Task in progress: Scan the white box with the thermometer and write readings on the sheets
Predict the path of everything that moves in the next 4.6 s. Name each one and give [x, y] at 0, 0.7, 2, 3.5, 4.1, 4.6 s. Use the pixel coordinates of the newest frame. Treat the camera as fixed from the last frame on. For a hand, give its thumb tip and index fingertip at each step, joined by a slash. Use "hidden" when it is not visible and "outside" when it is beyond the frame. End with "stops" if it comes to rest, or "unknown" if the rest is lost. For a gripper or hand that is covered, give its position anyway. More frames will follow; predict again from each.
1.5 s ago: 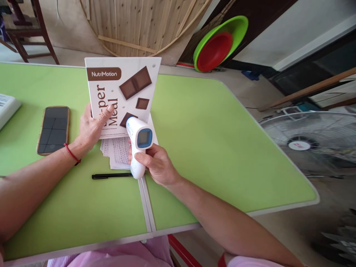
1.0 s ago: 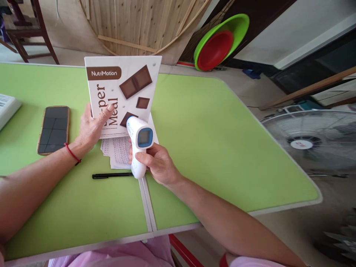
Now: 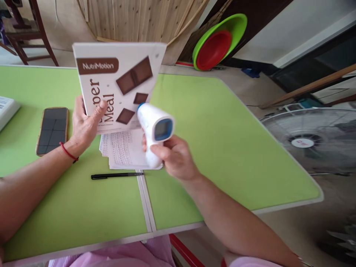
white NutriMotion box: [118, 88] [106, 90] [112, 90] stops
black pen: [116, 175] [116, 175] [138, 182] [161, 141] stops
left hand: [105, 102]/[96, 94] [97, 99]/[88, 98] [119, 112]/[123, 108] [143, 227]/[157, 183] stops
right hand: [146, 145]/[147, 144] [155, 136]/[151, 122] [145, 180]/[145, 188] [136, 142]/[139, 146] stops

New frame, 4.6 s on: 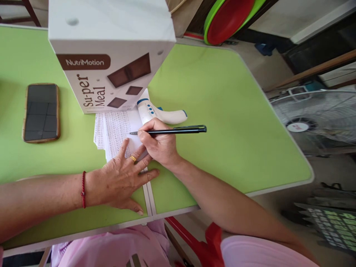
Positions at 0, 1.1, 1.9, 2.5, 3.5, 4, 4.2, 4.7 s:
black pen: [168, 131] [173, 128] [171, 129] [172, 128] [175, 139] [185, 133] stops
right hand: [139, 131]/[143, 136] [145, 128]/[146, 134] [143, 130]/[144, 134] [144, 129]/[146, 134] [145, 132]/[140, 130] stops

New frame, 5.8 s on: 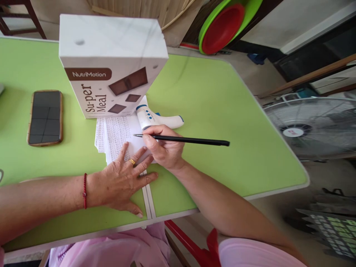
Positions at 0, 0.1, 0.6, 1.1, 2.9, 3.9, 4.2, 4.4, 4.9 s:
white NutriMotion box: [112, 76] [112, 76] [112, 76] [112, 76] [110, 74] [126, 61] [131, 57] [133, 61] [127, 69]
black pen: [182, 139] [182, 139] [182, 139] [182, 139] [162, 88] [175, 87] [179, 87] [173, 87] [166, 91]
stack of white paper sheets: [123, 133] [123, 133] [123, 133] [123, 133] [123, 133] [130, 143] [132, 150] stops
left hand: [143, 216]/[157, 175] [142, 215]/[157, 175] [142, 216]/[158, 175] [142, 216]/[157, 175] [147, 193]/[151, 164] [127, 176]/[126, 141] [127, 187]/[128, 148] stops
right hand: [145, 135]/[142, 137] [145, 135]/[142, 138] [144, 136]/[142, 138] [144, 135]/[142, 138] [122, 102]/[139, 75] unknown

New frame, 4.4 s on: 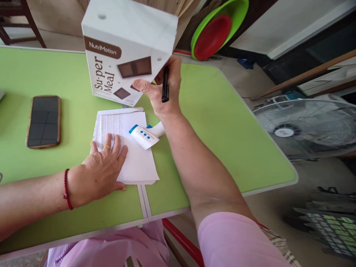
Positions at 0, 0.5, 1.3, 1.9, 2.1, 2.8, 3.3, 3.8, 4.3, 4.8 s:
white NutriMotion box: [126, 58] [121, 67] [120, 63] stops
white and blue infrared thermometer: [149, 135] [149, 135] [147, 133] [169, 113] [174, 114] stops
black pen: [166, 83] [159, 88] [153, 140] [172, 115] [163, 126] [151, 138] [148, 100] [143, 107] [140, 107] [137, 108]
stack of white paper sheets: [126, 147] [126, 146] [130, 150] [130, 150] [134, 151] stops
left hand: [123, 185]/[124, 147] [122, 186]/[123, 146] [123, 185]/[124, 148] [127, 194]/[131, 155] [127, 184]/[127, 159] [132, 156]/[120, 142] [126, 147]/[114, 126] [126, 148]/[113, 128] [125, 147]/[113, 127] [125, 147]/[116, 125]
right hand: [134, 84]/[150, 67] [127, 82]/[138, 71] [141, 143]/[143, 129] [158, 116]/[165, 109] [150, 123]/[153, 118] [141, 133]/[141, 133] [122, 95]/[120, 106] [118, 110]/[121, 110] [118, 109]/[122, 113] [116, 112]/[120, 115]

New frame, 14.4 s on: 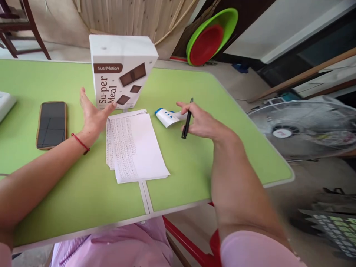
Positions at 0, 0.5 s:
black pen: [188, 119] [181, 120]
left hand: [112, 101]/[85, 84] [117, 97]/[100, 82]
right hand: [182, 129]/[181, 116] [165, 124]/[175, 116]

